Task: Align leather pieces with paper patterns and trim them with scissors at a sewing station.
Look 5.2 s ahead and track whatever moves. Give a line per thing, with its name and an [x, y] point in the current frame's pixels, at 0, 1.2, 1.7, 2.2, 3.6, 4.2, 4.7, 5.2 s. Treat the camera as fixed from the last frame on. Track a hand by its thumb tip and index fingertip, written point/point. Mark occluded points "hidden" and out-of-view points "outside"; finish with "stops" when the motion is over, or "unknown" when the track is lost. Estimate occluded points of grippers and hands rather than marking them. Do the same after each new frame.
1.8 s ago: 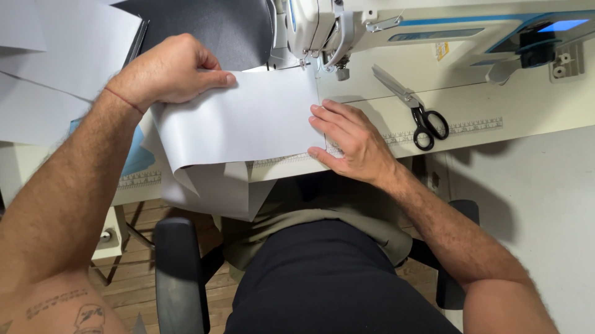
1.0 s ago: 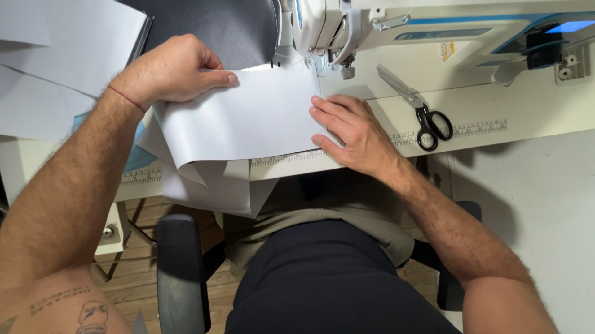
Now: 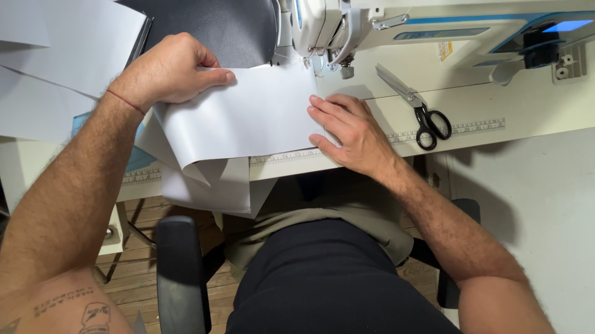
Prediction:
white and black leather piece: [240, 113] [251, 116] [249, 112] [250, 116] [248, 113] [244, 105] [243, 97] [241, 84]
left hand: [233, 78]/[220, 89] [233, 83]/[218, 81] [233, 83]/[221, 81] [233, 84]/[217, 84] [233, 81]/[202, 87] [232, 77]/[208, 83] [231, 66]/[202, 74] [229, 51]/[197, 60]
right hand: [310, 136]/[310, 109] [481, 94]/[492, 76] [472, 93]/[494, 69] [481, 90]/[494, 71] [472, 93]/[473, 81] [314, 178]/[321, 125] [303, 179]/[311, 126] [300, 173]/[311, 116]

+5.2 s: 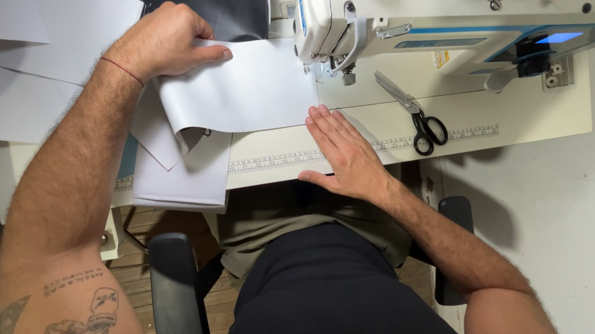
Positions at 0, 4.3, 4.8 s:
white and black leather piece: [240, 87] hidden [201, 26]
right hand: [298, 176]/[309, 119] [434, 123]/[440, 113] [381, 153]/[384, 144]

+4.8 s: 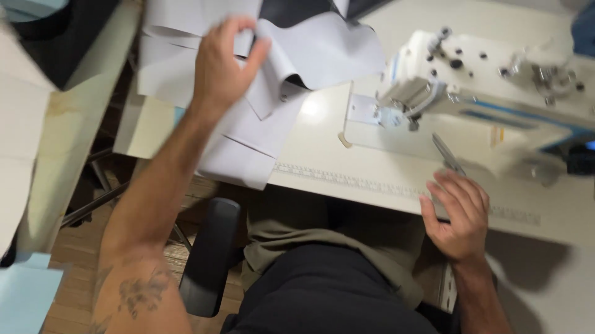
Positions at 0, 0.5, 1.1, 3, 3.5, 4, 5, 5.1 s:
long white and black leather piece: hidden outside [229, 191] [203, 234] [229, 240] [250, 314] [385, 37] [363, 25]
white leather piece with metal snaps: hidden outside hidden [144, 196] stops
left hand: [265, 42]/[251, 25] [45, 154]/outside [244, 307]/[245, 287] unknown
right hand: [424, 194]/[429, 187] [395, 186]/[396, 177] [326, 208]/[302, 181] [383, 296]/[353, 241] [262, 189]/[265, 165] [298, 278]/[288, 263] unknown

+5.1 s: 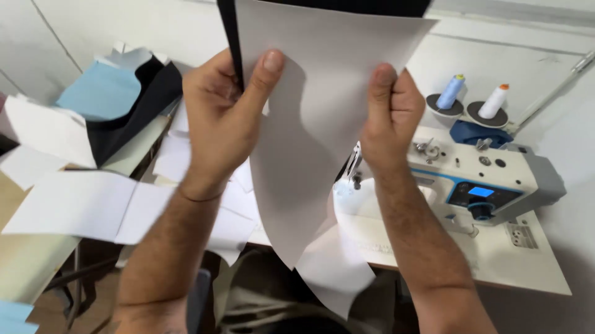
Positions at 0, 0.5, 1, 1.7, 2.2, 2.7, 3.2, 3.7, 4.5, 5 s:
long white and black leather piece: [316, 121] [322, 192] [329, 205] [399, 192] [273, 177] [264, 211] [265, 207] [261, 205] stops
left hand: [279, 60]/[281, 58] [286, 167]/[289, 176] [285, 180]/[290, 190] [318, 226]/[316, 233] [210, 147]/[208, 152] [257, 182]/[246, 186] [252, 184]/[243, 187] [250, 181]/[238, 184] [247, 179]/[235, 184] [246, 177]/[231, 184]
right hand: [382, 71]/[389, 112] [377, 165]/[367, 182] [384, 183]/[374, 199] [470, 180]/[480, 195] [392, 234]/[386, 235] [341, 240]/[343, 234] [345, 220]/[346, 210] [332, 247]/[340, 222] [327, 252]/[338, 216] [327, 249]/[339, 213]

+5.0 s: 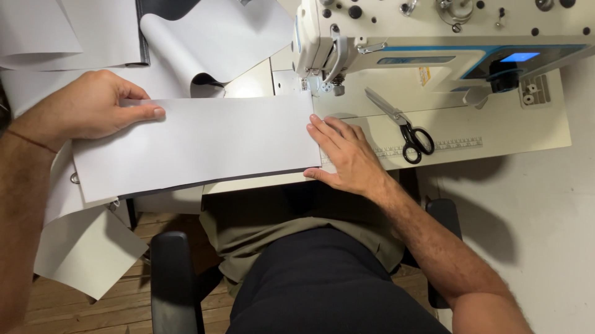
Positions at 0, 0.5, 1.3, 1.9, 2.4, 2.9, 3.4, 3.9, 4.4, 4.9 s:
long white and black leather piece: [200, 144] [197, 133] [194, 136] [196, 135] [196, 123] [195, 126] [195, 123] [195, 127] stops
left hand: [163, 113]/[147, 128] [162, 105]/[149, 113] [158, 106]/[144, 117] [159, 106]/[147, 118] [157, 97]/[144, 102] [158, 100]/[143, 106] [158, 100]/[144, 104] [160, 100]/[146, 107] stops
right hand: [305, 173]/[311, 124] [302, 165]/[309, 119] [302, 163]/[309, 121] [302, 161]/[310, 126] [300, 154]/[309, 116] [301, 152]/[308, 116] [301, 152]/[308, 120] [301, 152]/[309, 119] [328, 145]/[338, 106] [430, 124]/[454, 102]

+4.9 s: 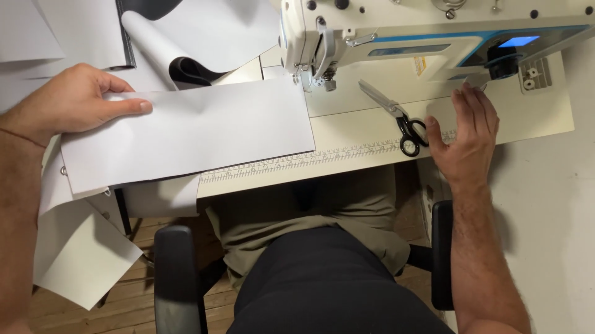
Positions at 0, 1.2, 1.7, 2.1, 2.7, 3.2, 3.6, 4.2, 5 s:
long white and black leather piece: [190, 132] [190, 134] [191, 129] [186, 119] [183, 111] [185, 101] [184, 93] [179, 78] [170, 69]
left hand: [149, 107]/[139, 114] [151, 111]/[140, 119] [149, 105]/[139, 111] [145, 94]/[132, 101] [145, 84]/[130, 87] [141, 76]/[130, 79] [139, 67]/[125, 65] [132, 50]/[111, 41] [122, 33]/[108, 57]
right hand: [429, 116]/[454, 92] [421, 117]/[438, 101] [431, 113]/[451, 94] [389, 131]/[409, 102] [298, 173]/[302, 131] [295, 164]/[300, 125] [292, 156]/[299, 117] [288, 145]/[299, 103] [418, 108]/[438, 87]

